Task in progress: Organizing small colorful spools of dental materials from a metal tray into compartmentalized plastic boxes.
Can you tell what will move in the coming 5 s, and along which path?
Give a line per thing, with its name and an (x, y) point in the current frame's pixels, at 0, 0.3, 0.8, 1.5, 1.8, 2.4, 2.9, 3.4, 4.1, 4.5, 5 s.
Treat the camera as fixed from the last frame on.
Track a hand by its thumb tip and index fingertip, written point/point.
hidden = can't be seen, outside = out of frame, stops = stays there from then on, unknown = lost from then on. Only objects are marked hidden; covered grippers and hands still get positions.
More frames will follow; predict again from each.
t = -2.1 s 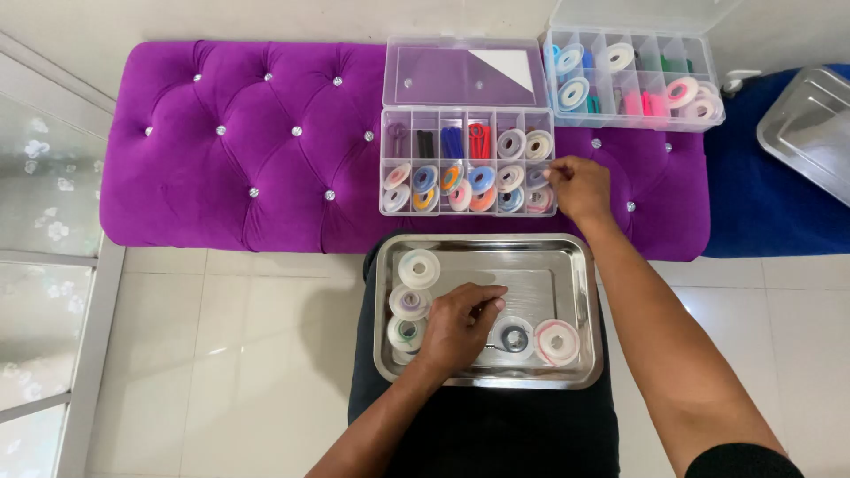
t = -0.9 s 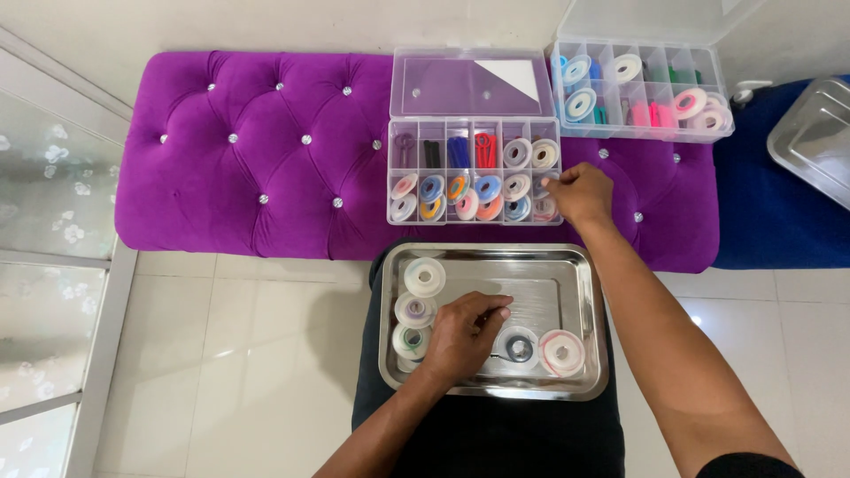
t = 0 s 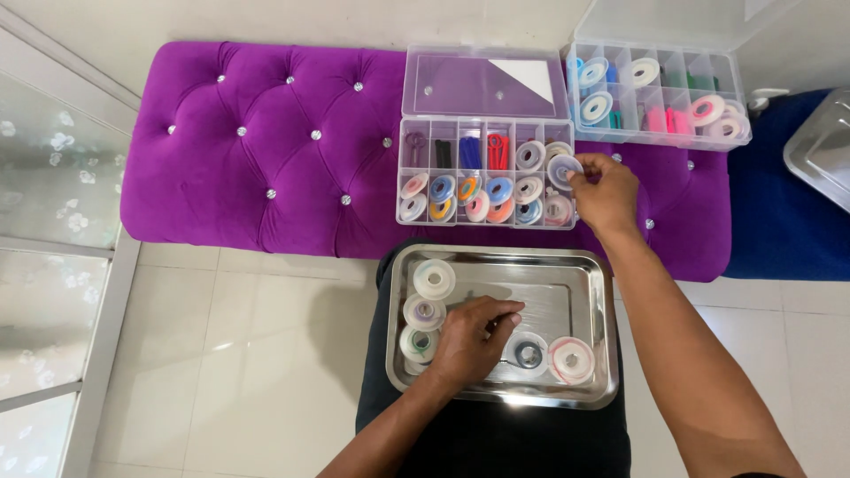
yellow and lavender spool: (564, 171) (548, 143) (505, 147) (503, 151) (505, 152) (503, 143) stops
black elastic spool: (527, 355) (527, 355) (527, 355) (527, 355) (527, 355) (527, 355) (535, 338) (558, 325) (574, 337) (578, 341) (570, 342)
left hand: (517, 317)/(521, 306) (518, 315)/(524, 303) (517, 309)/(523, 297) (518, 311)/(524, 301) (519, 308)/(523, 298) (503, 291)/(504, 273) (502, 332)/(506, 307) (550, 348)/(546, 317) (580, 362)/(571, 336) (587, 366)/(595, 337) (578, 373)/(581, 338)
right hand: (570, 174)/(572, 164) (556, 157)/(553, 145) (516, 153)/(508, 146) (512, 157)/(509, 138) (520, 156)/(511, 139) (540, 334)/(536, 304) (526, 367)/(541, 325) (569, 348)/(589, 331) (584, 350)/(603, 337) (590, 352)/(609, 337) (577, 356)/(596, 337)

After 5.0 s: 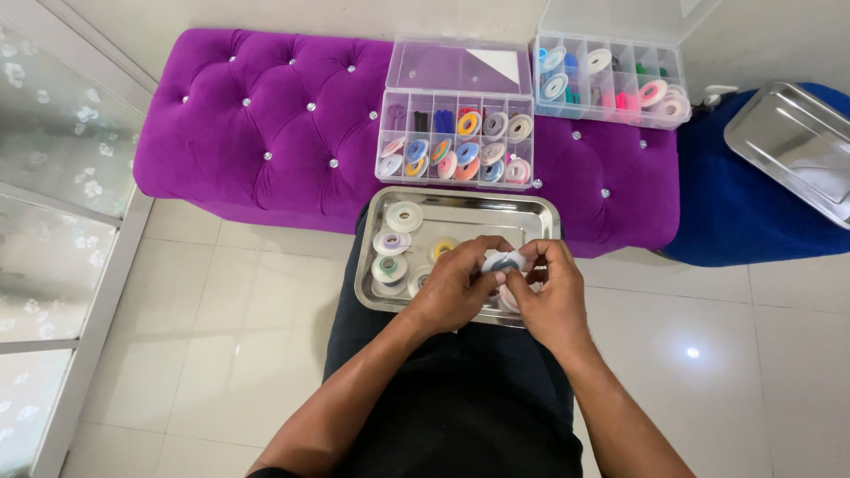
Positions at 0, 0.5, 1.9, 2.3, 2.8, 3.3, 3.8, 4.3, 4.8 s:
black elastic spool: (503, 263) (499, 268) (500, 259) (506, 257) (506, 244) (500, 246) (497, 250) (495, 259) (500, 264)
left hand: (503, 276)/(506, 247) (500, 282)/(510, 255) (495, 271)/(498, 251) (502, 267)/(503, 248) (494, 259)/(500, 233) (495, 257)/(491, 215) (490, 253)/(492, 216) (476, 244)/(495, 239) (486, 253)/(500, 239)
right hand: (508, 272)/(523, 253) (504, 277)/(521, 260) (512, 269)/(516, 247) (512, 267)/(527, 252) (518, 267)/(532, 239) (517, 267)/(523, 233) (515, 272)/(522, 242) (517, 272)/(521, 250) (521, 263)/(522, 253)

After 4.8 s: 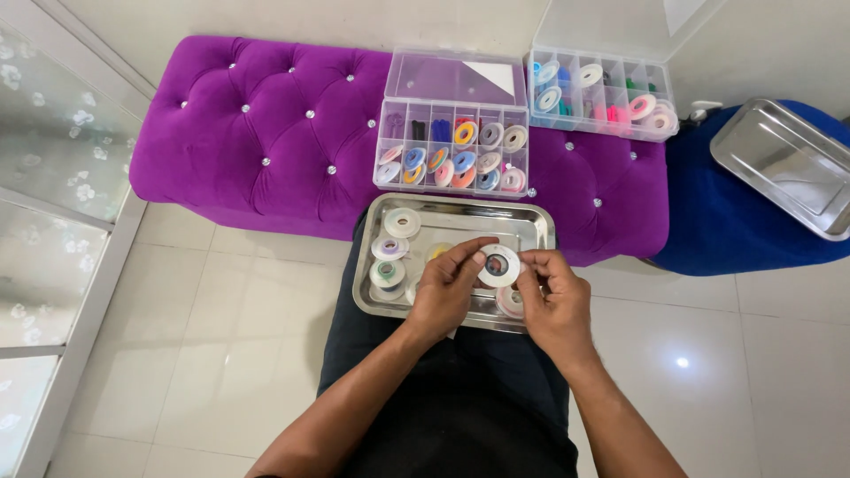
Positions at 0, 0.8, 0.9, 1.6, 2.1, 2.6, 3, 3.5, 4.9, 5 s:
black elastic spool: (498, 266) (504, 260) (502, 261) (502, 234) (521, 171) (509, 167) stops
left hand: (484, 255)/(497, 242) (491, 258)/(495, 238) (488, 259)/(494, 242) (488, 240)/(484, 215) (486, 246)/(487, 231) (487, 244)/(490, 233) (457, 229)/(458, 216) (447, 246)/(447, 236) stops
right hand: (519, 265)/(520, 255) (520, 261)/(515, 252) (518, 262)/(514, 254) (518, 246)/(523, 221) (527, 174)/(532, 164) (529, 164)/(535, 161) (511, 209)/(513, 208) (479, 242)/(483, 239) (447, 175)/(458, 158) (441, 176)/(441, 152)

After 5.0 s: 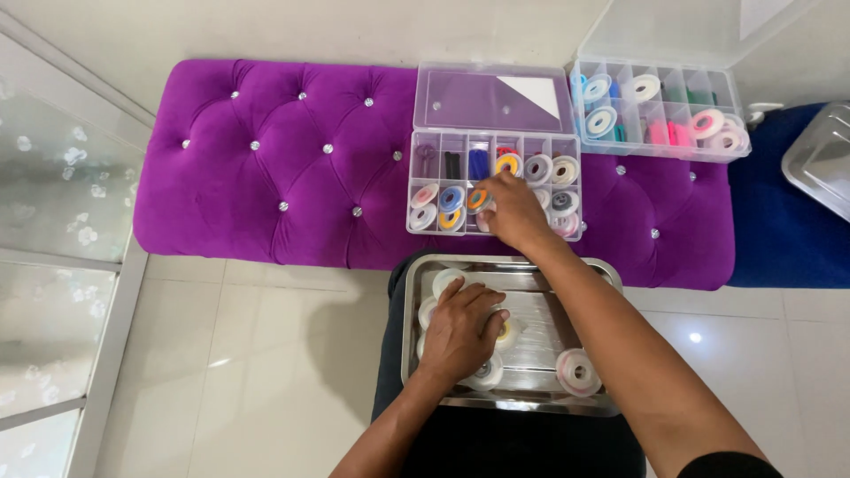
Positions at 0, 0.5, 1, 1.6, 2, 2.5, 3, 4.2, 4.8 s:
mint green and orange spool: (479, 198) (482, 184) (488, 194) (503, 227) (507, 237) (502, 246) (486, 198) stops
left hand: (503, 314)/(502, 300) (507, 315)/(505, 301) (506, 315)/(503, 299) (478, 225)/(493, 230) (483, 230)/(500, 238) (485, 235)/(488, 239) (468, 241)/(465, 236) stops
right hand: (483, 212)/(483, 184) (487, 186)/(485, 178) (500, 189)/(501, 184) (526, 223)/(517, 220) (535, 224)/(527, 226) (516, 220)/(506, 220) (492, 189)/(497, 188) (486, 198)/(485, 193) (495, 211)/(489, 205)

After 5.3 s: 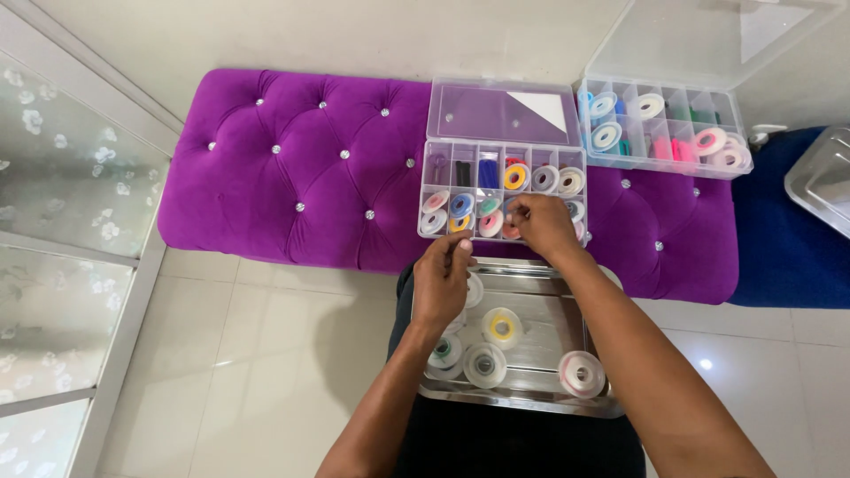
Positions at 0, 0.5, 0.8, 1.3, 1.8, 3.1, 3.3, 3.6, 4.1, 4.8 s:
white spool: (471, 289) (471, 289) (471, 289) (474, 298) (490, 309) (653, 128) (647, 126) (648, 124) (614, 137) (627, 109)
left hand: (467, 242)/(469, 236) (456, 245)/(456, 236) (451, 288)/(457, 270) (465, 320)/(446, 301) (461, 326)/(450, 278) (470, 307)/(462, 302) (467, 308)/(458, 300) (463, 313)/(455, 305) (464, 314)/(457, 308) (464, 320)/(455, 312)
right hand: (510, 218)/(506, 205) (490, 227)/(511, 232) (490, 268)/(496, 265) (474, 310)/(477, 277) (488, 312)/(493, 302) (655, 137)/(667, 127) (651, 129)/(660, 117) (646, 133)/(652, 121) (616, 141)/(618, 131) (634, 108)/(642, 102)

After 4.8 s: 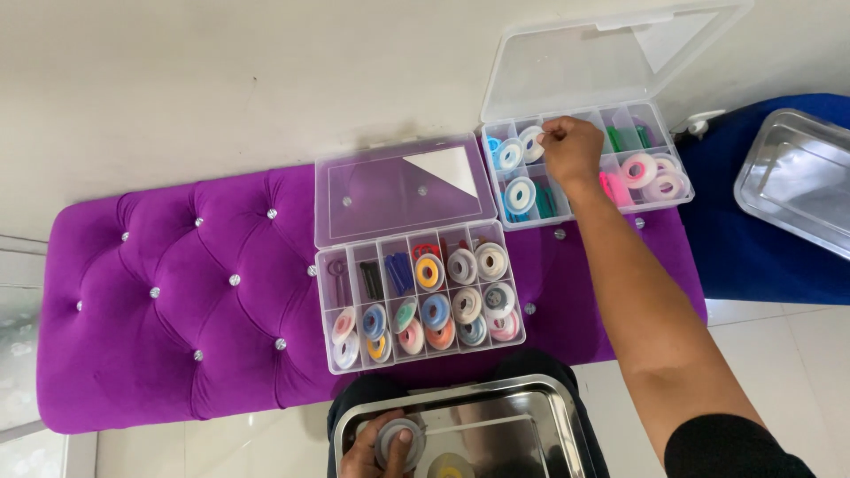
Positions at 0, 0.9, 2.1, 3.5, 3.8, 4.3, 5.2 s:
white spool: (531, 143) (526, 198) stops
lilac elastic spool: (400, 445) (437, 415) outside outside outside outside outside
left hand: (405, 430)/(396, 416) (426, 419)/(422, 378) outside outside outside outside outside
right hand: (541, 136)/(548, 126) (464, 440)/(456, 405) outside outside outside outside outside

